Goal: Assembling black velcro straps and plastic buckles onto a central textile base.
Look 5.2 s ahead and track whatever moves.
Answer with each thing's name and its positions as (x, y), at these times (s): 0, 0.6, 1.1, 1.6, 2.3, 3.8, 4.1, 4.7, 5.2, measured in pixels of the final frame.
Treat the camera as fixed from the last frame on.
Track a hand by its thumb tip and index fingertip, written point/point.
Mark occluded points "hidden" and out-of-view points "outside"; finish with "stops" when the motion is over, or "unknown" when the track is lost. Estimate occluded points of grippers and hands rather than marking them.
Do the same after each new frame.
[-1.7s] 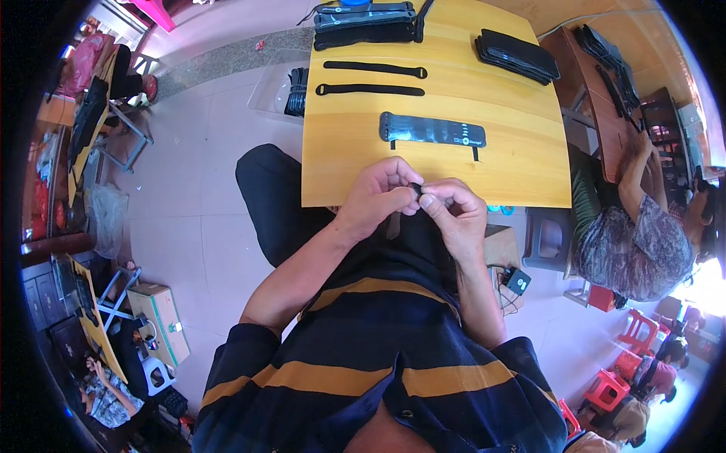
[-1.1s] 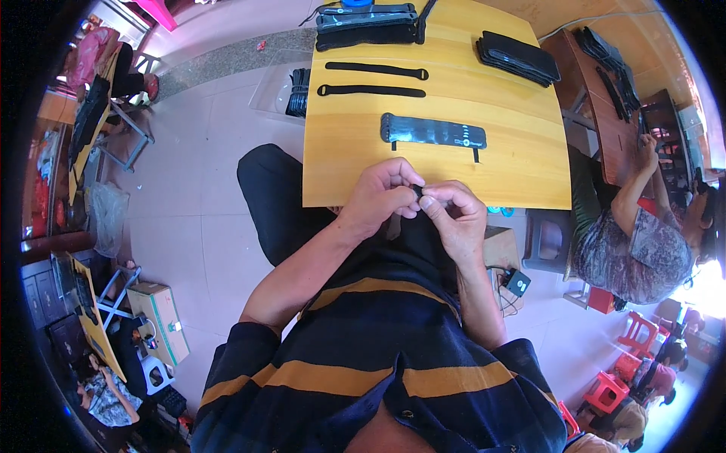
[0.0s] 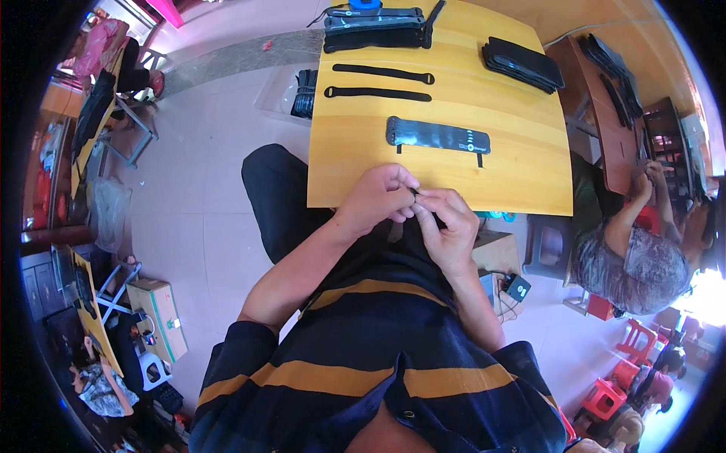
black velcro strap with buckle: (414, 194) (416, 194) (416, 202) (424, 206) (422, 210) (418, 212) (422, 215) hidden hidden
left hand: (411, 197)/(415, 183) (412, 196)/(414, 193) (410, 208)/(409, 212) (418, 215)/(409, 218) (412, 216)/(404, 219) (410, 213)/(408, 220) (415, 219)/(404, 223) (419, 222)/(407, 228) (434, 211)/(427, 232)
right hand: (418, 205)/(420, 199) (425, 204)/(426, 198) (420, 213)/(422, 207) (430, 210)/(436, 209) (428, 217)/(431, 213) (424, 219)/(430, 220) (427, 221)/(437, 225) (425, 211)/(431, 221) (445, 203)/(439, 222)

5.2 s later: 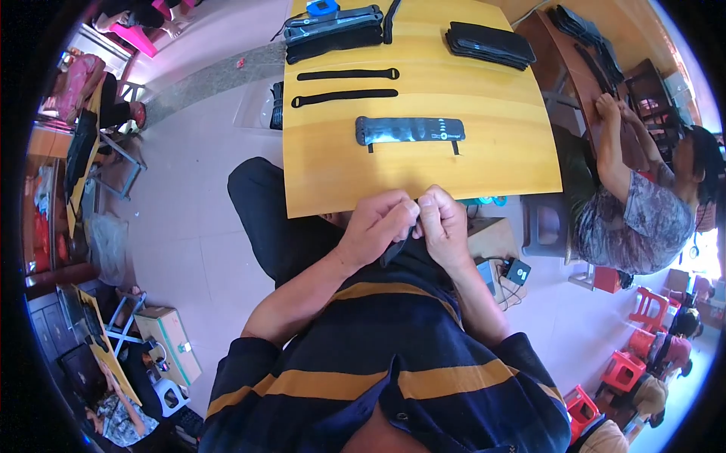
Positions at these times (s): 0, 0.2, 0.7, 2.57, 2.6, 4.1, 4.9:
black velcro strap with buckle: hidden hidden hidden (522, 93) (526, 90) (491, 83) (491, 83)
black textile base with logo: (394, 248) (389, 253) hidden (466, 222) (466, 221) (441, 216) (423, 228)
black velcro strap with buckle: hidden hidden hidden (421, 243) (421, 242) hidden (418, 194)
left hand: (410, 206)/(406, 227) (422, 205)/(411, 225) (424, 202)/(412, 220) (527, 47)/(527, 63) (534, 49)/(532, 64) (435, 230)/(428, 225) (416, 206)/(413, 206)
right hand: (422, 196)/(418, 215) (422, 197)/(418, 214) (427, 185)/(415, 210) (487, 202)/(474, 217) (487, 201)/(474, 217) (464, 197)/(447, 213) (419, 203)/(421, 194)

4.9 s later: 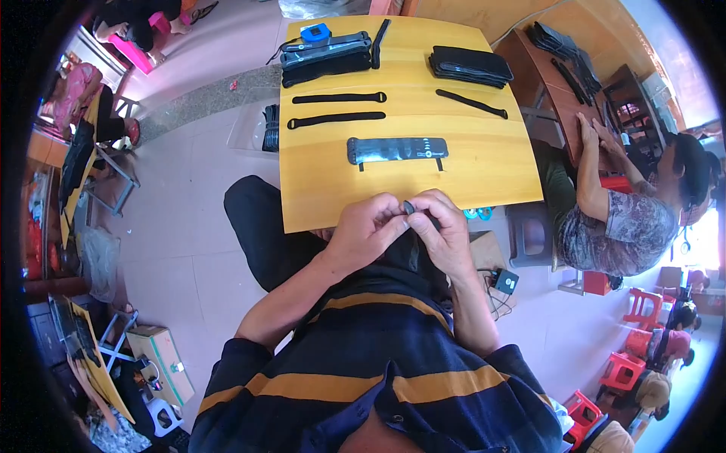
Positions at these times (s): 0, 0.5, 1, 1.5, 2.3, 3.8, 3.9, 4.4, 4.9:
black velcro strap with buckle: (407, 208) (403, 220) (403, 228) (403, 232) (406, 233) (403, 231) (403, 232) (401, 236) (398, 237)
left hand: (406, 219)/(403, 220) (396, 227)/(395, 228) (396, 234)/(394, 235) (396, 237)/(396, 237) (399, 239)/(399, 239) (395, 236)/(394, 238) (395, 235)/(393, 238) (392, 238)/(389, 240) (390, 242)/(387, 244)
right hand: (409, 216)/(410, 208) (406, 228)/(405, 218) (407, 231)/(404, 228) (406, 234)/(405, 234) (409, 235)/(409, 235) (405, 231)/(405, 236) (404, 230)/(405, 237) (403, 233)/(403, 239) (399, 236)/(401, 244)

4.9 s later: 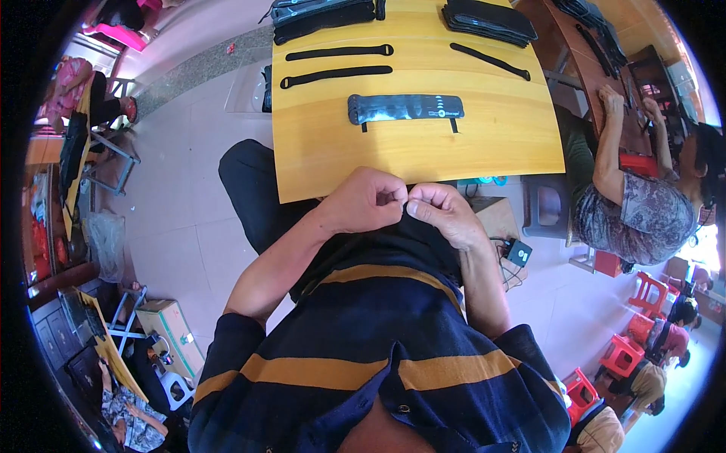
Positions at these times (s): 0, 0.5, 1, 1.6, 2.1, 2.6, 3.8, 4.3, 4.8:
black velcro strap with buckle: (406, 206) (404, 204) (402, 204) (421, 221) (426, 224) (426, 225) (425, 228) (416, 224) (403, 205)
left hand: (396, 211)/(394, 213) (398, 211)/(394, 213) (396, 210)/(394, 211) (400, 205)/(397, 199) (404, 202)/(403, 201) (404, 202)/(404, 200) (402, 205)/(406, 203) (397, 205)/(397, 204) (395, 204)/(395, 205)
right hand: (407, 205)/(409, 214) (407, 204)/(406, 211) (405, 203)/(406, 211) (408, 188)/(406, 197) (413, 193)/(410, 198) (413, 194)/(410, 200) (414, 195)/(410, 202) (408, 193)/(409, 191) (409, 205)/(409, 200)

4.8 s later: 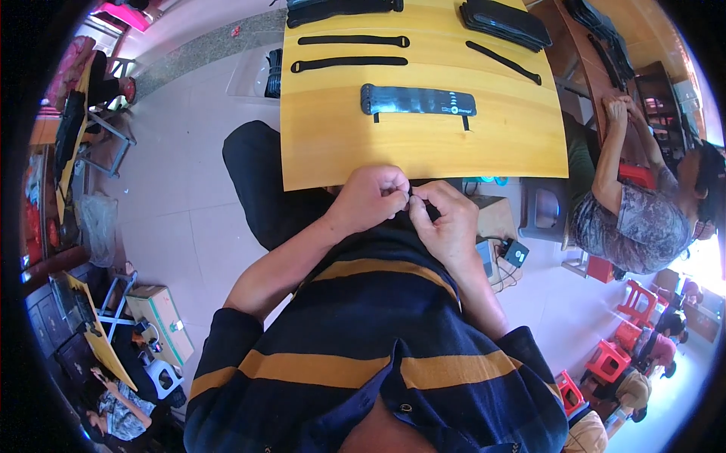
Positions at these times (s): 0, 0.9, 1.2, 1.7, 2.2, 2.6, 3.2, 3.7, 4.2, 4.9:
left hand: (402, 197)/(402, 198) (405, 198)/(404, 199) (406, 199)/(404, 200) (409, 196)/(406, 195) (411, 195)/(409, 191) (409, 194)/(406, 189) (406, 196)/(401, 189) (409, 193)/(411, 182) stops

